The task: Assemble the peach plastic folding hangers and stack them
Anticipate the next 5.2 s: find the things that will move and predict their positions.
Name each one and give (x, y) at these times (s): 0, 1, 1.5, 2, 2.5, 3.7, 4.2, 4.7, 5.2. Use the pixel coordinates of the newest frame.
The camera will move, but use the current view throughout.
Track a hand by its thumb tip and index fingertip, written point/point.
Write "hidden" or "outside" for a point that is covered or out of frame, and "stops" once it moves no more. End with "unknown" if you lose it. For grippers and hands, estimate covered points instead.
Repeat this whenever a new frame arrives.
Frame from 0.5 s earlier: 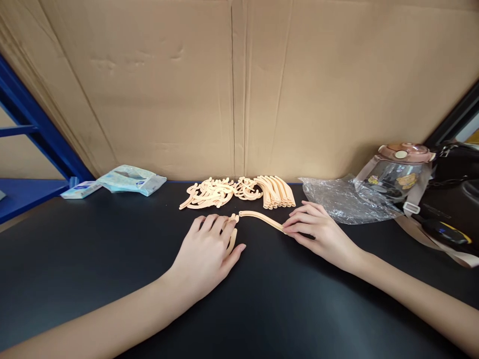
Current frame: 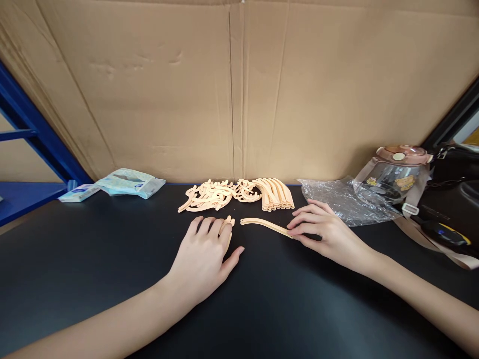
peach curved hanger arm: hidden (275, 195) (266, 229) stops
peach hanger end clip: (227, 224) hidden hidden hidden hidden (216, 230) stops
left hand: (238, 245)/(232, 227) (238, 247)/(241, 221) (240, 246)/(241, 215) (244, 250)/(250, 234) (246, 253)/(249, 235) (250, 284)/(256, 280) (248, 280)/(253, 276) (248, 279)/(253, 275) (250, 290)/(253, 285)
right hand: (296, 234)/(289, 236) (277, 196)/(290, 208) (289, 244)/(305, 257) (284, 245)/(295, 241) (287, 240)/(281, 236) (244, 188)/(249, 190) (241, 185)/(248, 184) (248, 172)/(251, 176) (250, 175)/(257, 180)

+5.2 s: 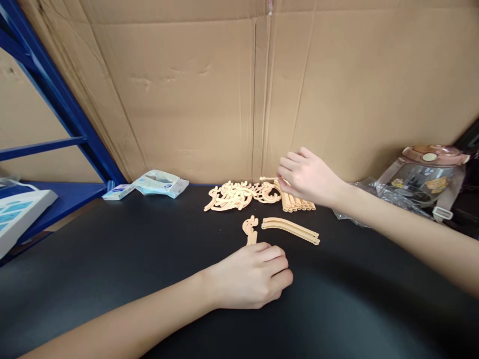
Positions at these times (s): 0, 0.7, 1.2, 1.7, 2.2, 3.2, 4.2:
peach hanger hook: (274, 181) (288, 272) (280, 274) (281, 274) (282, 275) (282, 275) (301, 299)
peach hanger end clip: (252, 237) (254, 243) (255, 247) (255, 245) (255, 246) (256, 244) hidden
peach hanger end clip: (248, 227) (258, 230) (252, 241) (251, 239) (251, 240) (252, 238) hidden
left hand: (285, 282)/(286, 278) (288, 266)/(284, 268) (251, 223)/(252, 213) (250, 225)/(254, 215) (250, 227)/(256, 222) (252, 228)/(259, 225) (280, 227)/(275, 228)
right hand: (279, 176)/(284, 180) (302, 273)/(303, 282) (296, 279)/(301, 287) (294, 275)/(299, 275) (303, 236)/(296, 229) (304, 234)/(294, 224) (304, 275)/(293, 273)

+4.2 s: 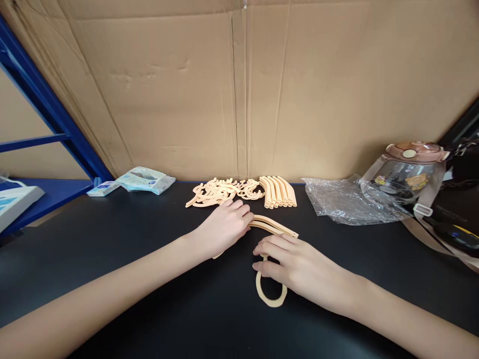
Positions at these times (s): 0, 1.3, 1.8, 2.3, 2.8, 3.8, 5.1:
peach curved hanger arm: (269, 228) (206, 230) (222, 248) (220, 251) (223, 256) (221, 253) (198, 228)
peach hanger hook: (262, 293) (275, 222) (268, 230) (265, 232) (262, 234) (265, 231) (251, 190)
left hand: (251, 224)/(248, 225) (241, 236)/(228, 247) (255, 272)/(241, 274) (253, 270)/(248, 271) (256, 276)/(246, 276) (256, 269)/(245, 272) (235, 218)/(239, 214)
right hand: (265, 270)/(256, 268) (265, 238)/(269, 238) (263, 246)/(262, 236) (261, 249)/(263, 240) (255, 249)/(261, 246) (258, 247)/(263, 243) (272, 235)/(272, 226)

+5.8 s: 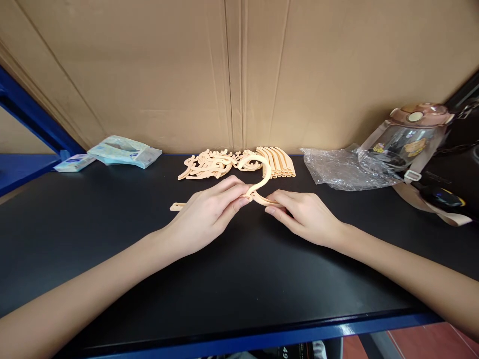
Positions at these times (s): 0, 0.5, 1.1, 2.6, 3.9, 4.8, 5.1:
peach curved hanger arm: (268, 202) (264, 207) (266, 206) (265, 205) (266, 181) (267, 194) (264, 192)
peach curved hanger arm: (206, 201) (206, 200) (226, 203) (214, 200) (217, 222) (272, 211) (265, 211)
peach hanger hook: (266, 168) (263, 160) (267, 172) (266, 172) (264, 189) (276, 200) (273, 199)
left hand: (247, 199)/(251, 204) (248, 193)/(255, 198) (254, 199)/(259, 213) (246, 198)/(256, 203) (255, 226)/(264, 226) (233, 200)/(220, 207) (218, 198)/(225, 196)
right hand: (269, 207)/(271, 212) (268, 211)/(265, 210) (270, 210)/(264, 206) (271, 205)/(267, 207) (270, 210)/(262, 197) (283, 194)/(276, 199) (269, 215)/(259, 212)

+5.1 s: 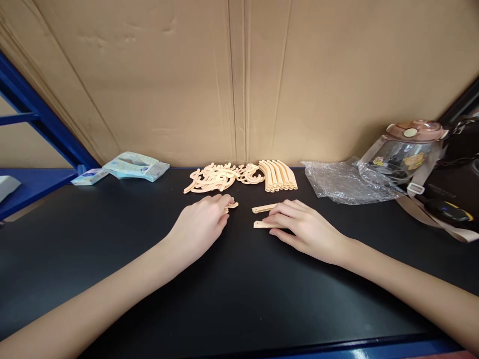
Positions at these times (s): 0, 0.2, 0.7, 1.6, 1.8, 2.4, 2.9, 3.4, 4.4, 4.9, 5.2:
peach curved hanger arm: (267, 207) (268, 207) (266, 205) (272, 199) (273, 200) (271, 203) (266, 197) (269, 204) (277, 224) (269, 246) (251, 249)
peach curved hanger arm: (268, 225) (266, 228) (264, 226) (265, 233) (266, 233) (263, 239) (276, 239) (279, 252) (273, 248) (245, 257) (249, 222)
peach hanger hook: (276, 213) (274, 212) (269, 210) (266, 209) (266, 209) (265, 213) (263, 210) (264, 209) (276, 227) (263, 244) (249, 240)
peach hanger end clip: (228, 206) (228, 203) (242, 211) (246, 230) (247, 230) (249, 238) (247, 247) (254, 243) (256, 225) (250, 228) (256, 226)
left hand: (223, 212)/(230, 210) (219, 208)/(229, 205) (248, 218)/(237, 227) (261, 238)/(233, 246) (259, 238)/(233, 244) (257, 242)/(234, 246) (252, 250)/(242, 250) (254, 256)/(255, 265) (247, 233)/(259, 238) (252, 236)/(252, 225) (242, 231)/(261, 225)
right hand: (272, 230)/(263, 227) (271, 230)/(262, 229) (273, 228)/(258, 223) (273, 235)/(262, 233) (273, 235)/(262, 234) (271, 240)/(259, 240) (279, 213)/(271, 217) (281, 213)/(276, 205) (277, 214)/(278, 222) (278, 238)/(270, 242) (276, 241)/(264, 239)

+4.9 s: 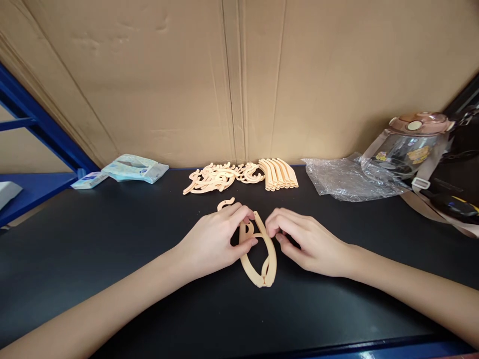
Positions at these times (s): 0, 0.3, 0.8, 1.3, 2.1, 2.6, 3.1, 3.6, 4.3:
peach curved hanger arm: (270, 247) (251, 251) (242, 291) (241, 282) (245, 284) (234, 277) (243, 254) (247, 235) (249, 242)
peach curved hanger arm: (245, 259) (249, 223) (236, 224) (237, 217) (230, 211) (227, 208) (212, 210) (208, 205) (211, 208)
peach hanger hook: (264, 245) (250, 241) (246, 249) (248, 238) (249, 234) (230, 220) (220, 214) (226, 209) (230, 213)
peach hanger end clip: (222, 206) (222, 206) (223, 206) (221, 184) (289, 215) (278, 217) (274, 221) (274, 228) (279, 242)
left hand: (253, 237)/(252, 226) (242, 232)/(261, 226) (227, 204)/(231, 202) (225, 193)/(230, 178) (264, 259)/(272, 209) (231, 217)/(237, 200) (254, 263)/(262, 251) (260, 237)/(254, 237) (266, 242)/(262, 239)
right hand: (279, 238)/(271, 242) (277, 242)/(265, 240) (266, 285)/(251, 253) (268, 257)/(251, 227) (276, 214)/(276, 218) (281, 208)/(276, 217) (271, 223)/(265, 223) (273, 226)/(268, 240) (272, 262)/(284, 249)

